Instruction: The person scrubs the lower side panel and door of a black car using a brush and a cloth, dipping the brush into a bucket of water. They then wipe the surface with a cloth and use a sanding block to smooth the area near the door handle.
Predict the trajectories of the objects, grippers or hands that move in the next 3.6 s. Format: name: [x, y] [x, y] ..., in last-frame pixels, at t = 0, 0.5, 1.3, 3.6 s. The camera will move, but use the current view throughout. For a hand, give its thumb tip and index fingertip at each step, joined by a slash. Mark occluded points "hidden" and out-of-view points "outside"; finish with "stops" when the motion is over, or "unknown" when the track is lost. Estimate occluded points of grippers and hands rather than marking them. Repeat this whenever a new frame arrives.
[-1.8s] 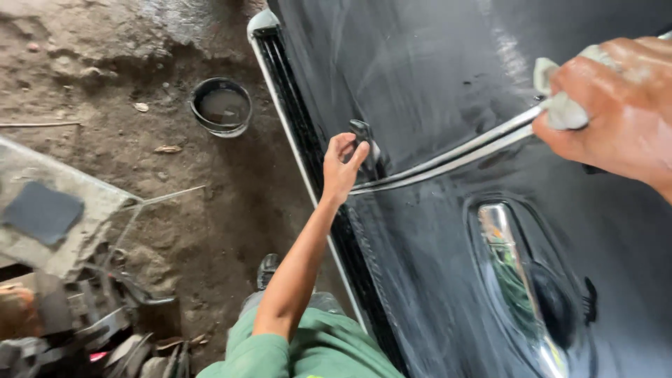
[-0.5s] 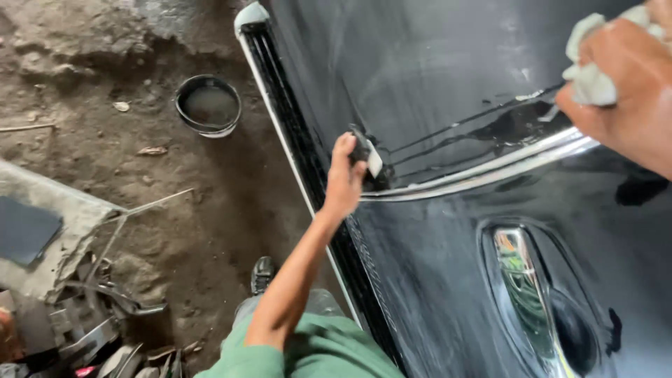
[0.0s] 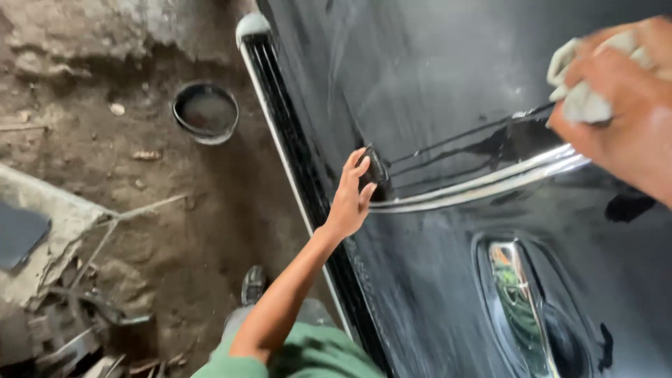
black sanding block with sandpaper: [366, 172] [368, 153] [359, 134] [335, 124]
crumpled white cloth: [588, 80] [596, 62] [614, 67] hidden
left hand: [373, 179]/[368, 151] [368, 166]/[364, 137] [366, 149]/[355, 124] [340, 141]/[332, 117]
right hand: [566, 101]/[578, 97] [567, 72]/[590, 81] [593, 78]/[604, 82] unknown

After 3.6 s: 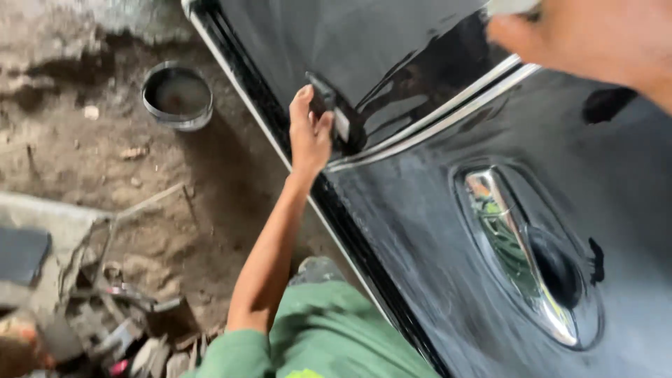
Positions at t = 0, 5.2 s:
black sanding block with sandpaper: [321, 105] [406, 131]
left hand: [328, 123]/[317, 98] [411, 148]/[399, 122]

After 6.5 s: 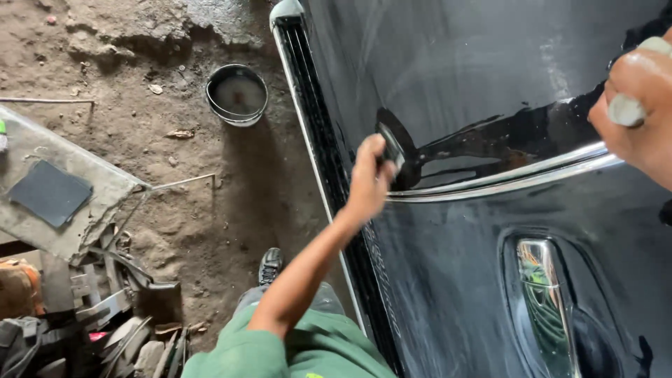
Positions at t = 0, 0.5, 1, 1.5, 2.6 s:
black sanding block with sandpaper: [386, 150] [406, 159] [400, 145] [384, 132] [367, 125]
crumpled white cloth: [632, 94] [638, 118] [634, 120] [620, 99] [576, 75]
left hand: [389, 165]/[380, 140] [406, 176]/[401, 149] [398, 163]/[395, 135] [390, 137]/[376, 113] [372, 115]/[355, 112]
right hand: [614, 98]/[633, 111] [602, 114]/[623, 125] [597, 116]/[613, 124] [584, 113]/[605, 126] [564, 95]/[584, 98]

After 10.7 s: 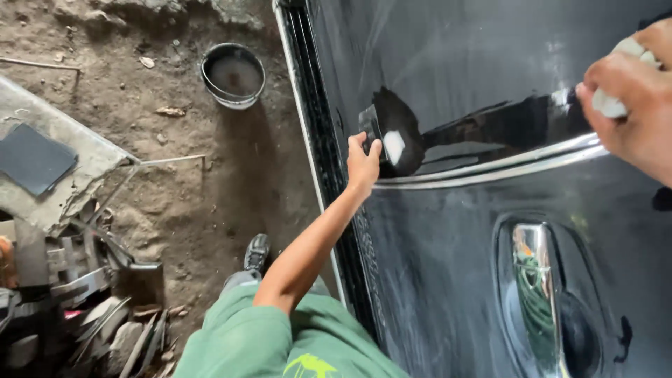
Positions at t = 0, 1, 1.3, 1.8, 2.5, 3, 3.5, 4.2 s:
black sanding block with sandpaper: [370, 131] [447, 121] [464, 132] [393, 134] [369, 127] [385, 131] [397, 142] [386, 130]
crumpled white cloth: [620, 84] hidden hidden [634, 106] [582, 65] [615, 90] [652, 137] [636, 132]
left hand: [381, 147]/[367, 138] [454, 140]/[433, 129] [463, 151]/[445, 137] [402, 148]/[385, 139] [379, 141]/[366, 132] [390, 148]/[378, 137] [398, 155]/[387, 143] [391, 144]/[380, 136]

